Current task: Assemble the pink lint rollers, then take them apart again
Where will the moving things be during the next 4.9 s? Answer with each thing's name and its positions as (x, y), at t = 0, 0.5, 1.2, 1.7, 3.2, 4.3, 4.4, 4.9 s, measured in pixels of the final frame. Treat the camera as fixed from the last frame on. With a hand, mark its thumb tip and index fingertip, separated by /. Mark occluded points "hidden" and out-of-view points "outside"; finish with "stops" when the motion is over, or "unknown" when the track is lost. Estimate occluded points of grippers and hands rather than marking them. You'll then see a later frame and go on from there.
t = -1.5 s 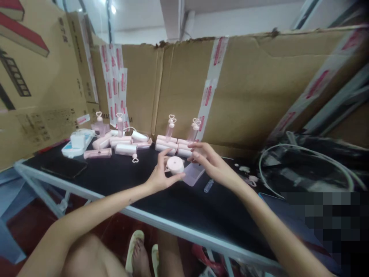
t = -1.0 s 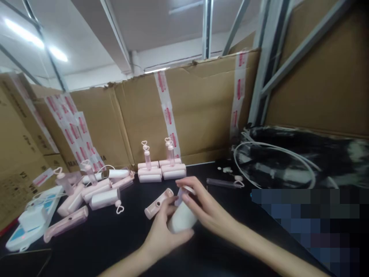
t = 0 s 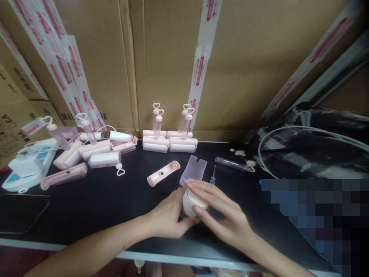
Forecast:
white lint roll: (193, 203) (193, 204) (193, 197) (185, 194) (180, 186) (177, 186) (173, 183) (162, 178)
pink roller frame: (164, 173) (164, 173) (167, 171) (169, 165) (173, 208) (193, 192) (189, 197) (176, 193)
left hand: (199, 222)/(197, 187) (200, 224)/(199, 192) (159, 181)/(160, 172) (172, 172)/(167, 166) (186, 195)/(177, 177) (187, 188)/(169, 167) (184, 184)/(165, 165) (172, 171)/(159, 160)
right hand: (197, 204)/(188, 188) (200, 206)/(191, 193) (197, 197)/(194, 173) (187, 197)/(180, 180) (187, 170)/(181, 166) (187, 168)/(193, 167) (181, 167)/(189, 167) (174, 164)/(175, 162)

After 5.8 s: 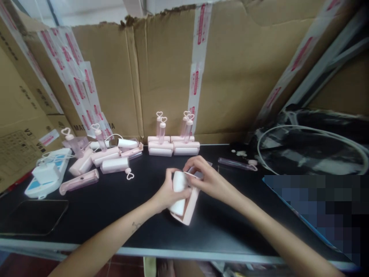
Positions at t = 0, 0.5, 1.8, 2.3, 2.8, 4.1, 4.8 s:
white lint roll: (179, 192) (181, 201) (179, 185) (185, 185) (202, 167) (190, 199) (189, 197)
pink roller frame: (191, 203) (188, 219) (193, 186) (201, 179) (206, 161) (190, 190) (189, 190)
translucent roller cover: (208, 165) (208, 165) (208, 165) (208, 165) (201, 181) (191, 206) (190, 203)
translucent pink handle tube: (234, 164) (234, 164) (234, 164) (234, 164) hidden (224, 157) (191, 168)
left hand: (193, 189)/(180, 172) (193, 228)/(187, 192) (189, 200)/(186, 175) (197, 197)/(184, 168) (194, 191)/(179, 161) (169, 206)/(174, 182) (169, 205)/(174, 181)
right hand: (189, 175)/(184, 171) (200, 204)/(201, 204) (206, 194)/(198, 160) (197, 182)/(191, 162) (208, 166)/(195, 155) (223, 155)/(220, 150) (190, 170)/(191, 160)

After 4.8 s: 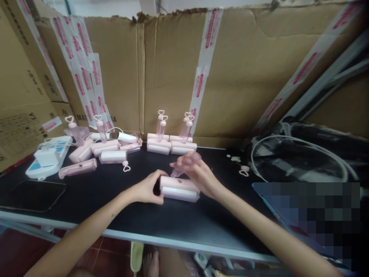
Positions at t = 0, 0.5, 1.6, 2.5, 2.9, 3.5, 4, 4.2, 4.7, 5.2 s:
white lint roll: (180, 192) (179, 194) (184, 194) (184, 194) (184, 194) (184, 194) (184, 194) (190, 193) (216, 157) (203, 147)
pink roller frame: (180, 183) (181, 184) (193, 186) (193, 186) (193, 186) (193, 186) (193, 186) (194, 185) (220, 149) (204, 142)
translucent roller cover: (180, 196) (179, 198) (184, 198) (184, 198) (184, 198) (184, 198) (184, 198) (190, 196) (215, 160) (202, 150)
translucent pink handle tube: (184, 165) (197, 168) (188, 168) (200, 174) (192, 173) (191, 173) (189, 172) (189, 169) (223, 138) (211, 133)
pink heart-loop cap: (126, 166) (126, 166) (126, 166) (195, 133) (192, 158) (195, 157) (194, 156) (190, 152) (229, 124) (217, 121)
left hand: (161, 197)/(168, 176) (161, 198)/(169, 178) (159, 194)/(163, 165) (200, 127)/(184, 109) (210, 176)/(200, 165) (204, 169)/(200, 167) (206, 173)/(198, 162) (191, 205)/(186, 162) (178, 180)/(171, 162) (143, 165)/(145, 151)
right hand: (184, 166)/(185, 157) (186, 159)/(194, 166) (175, 163)/(179, 170) (200, 140)/(196, 123) (200, 149)/(194, 146) (195, 153)/(190, 152) (196, 156)/(187, 145) (191, 184)/(190, 150) (224, 160)/(221, 148) (210, 149)/(207, 137)

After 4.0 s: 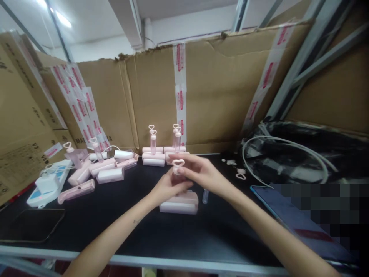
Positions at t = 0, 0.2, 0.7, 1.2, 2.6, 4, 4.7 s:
white lint roll: (179, 207) (182, 205) (207, 164) (197, 156) stops
pink roller frame: (180, 199) (181, 196) (207, 157) (197, 151) stops
translucent roller cover: (179, 211) (183, 208) (207, 167) (197, 159) stops
translucent pink handle tube: (178, 183) (177, 181) (209, 146) (201, 141) stops
pink heart-loop cap: (178, 167) (178, 164) (212, 133) (205, 130) stops
white lint roll: (111, 175) (111, 175) (111, 175) (111, 175) (173, 191) (163, 195) (157, 189)
translucent roller cover: (111, 179) (111, 179) (111, 179) (111, 179) (191, 189) (177, 179) (182, 197)
left hand: (193, 183)/(187, 172) (183, 217)/(177, 173) (171, 192)/(164, 175) (137, 180)/(138, 167) (179, 195)/(173, 179) (173, 199)/(170, 185) (162, 188)/(157, 173)
right hand: (177, 168)/(170, 158) (180, 195)/(177, 162) (214, 167)/(210, 155) (204, 157)/(199, 145) (183, 179)/(179, 180) (168, 198)/(155, 185) (176, 186)/(174, 186)

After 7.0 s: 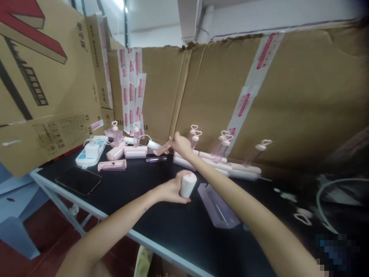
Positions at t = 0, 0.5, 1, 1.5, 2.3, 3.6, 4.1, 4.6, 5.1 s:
white lint roll: (187, 185) (181, 174) (193, 187) (191, 194) (194, 207) (194, 198) (212, 193) (231, 187) (224, 214)
translucent roller cover: (218, 206) (218, 206) (218, 206) (218, 206) (218, 206) (218, 206) (218, 206) (220, 216) (222, 225)
pink roller frame: (164, 148) (214, 184) (210, 196) (204, 204) (208, 220) (200, 212) (223, 201) (250, 188) (228, 202)
left hand: (191, 203)/(190, 171) (196, 182)/(179, 166) (206, 203)/(189, 172) (202, 214)/(194, 175) (199, 234)/(201, 191) (205, 220)/(196, 193) unknown
right hand: (172, 139)/(174, 136) (213, 159)/(216, 159) (206, 169)/(209, 169) (203, 178)/(200, 177) (208, 197)/(213, 198) (209, 198)/(208, 196) (206, 223)/(182, 192) (243, 183)/(232, 174) (236, 207)/(220, 191)

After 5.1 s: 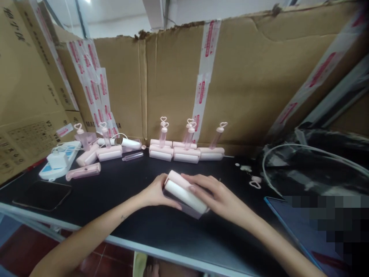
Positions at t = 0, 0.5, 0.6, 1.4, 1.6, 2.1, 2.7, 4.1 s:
white lint roll: (185, 196) (180, 199) (180, 199) (180, 199) (180, 199) (180, 199) (180, 199) (176, 201)
translucent roller cover: (184, 206) (180, 203) (180, 203) (180, 203) (180, 203) (180, 203) (180, 203) (175, 205)
pink roller frame: (186, 185) (182, 190) (182, 190) (182, 190) (182, 190) (182, 190) (182, 190) (177, 192)
translucent pink handle tube: (133, 156) (139, 154) (140, 154) (185, 173) (182, 172) (182, 168) (191, 174) (176, 179)
pink heart-loop cap: (255, 182) (255, 182) (253, 181) (236, 169) (231, 165) (202, 159) (193, 160) (191, 173)
left hand: (180, 210)/(176, 180) (148, 159)/(151, 151) (139, 155)/(143, 150) (188, 176)/(185, 164) (184, 174)/(181, 161) (196, 182)/(185, 168) (205, 189)/(198, 177) (169, 204)/(177, 182)
right hand: (192, 188)/(181, 176) (194, 182)/(185, 168) (213, 168)/(204, 161) (239, 185)/(235, 182) (229, 166)/(226, 163) (206, 153)/(199, 145) (195, 154)/(185, 147) (175, 171)/(176, 170)

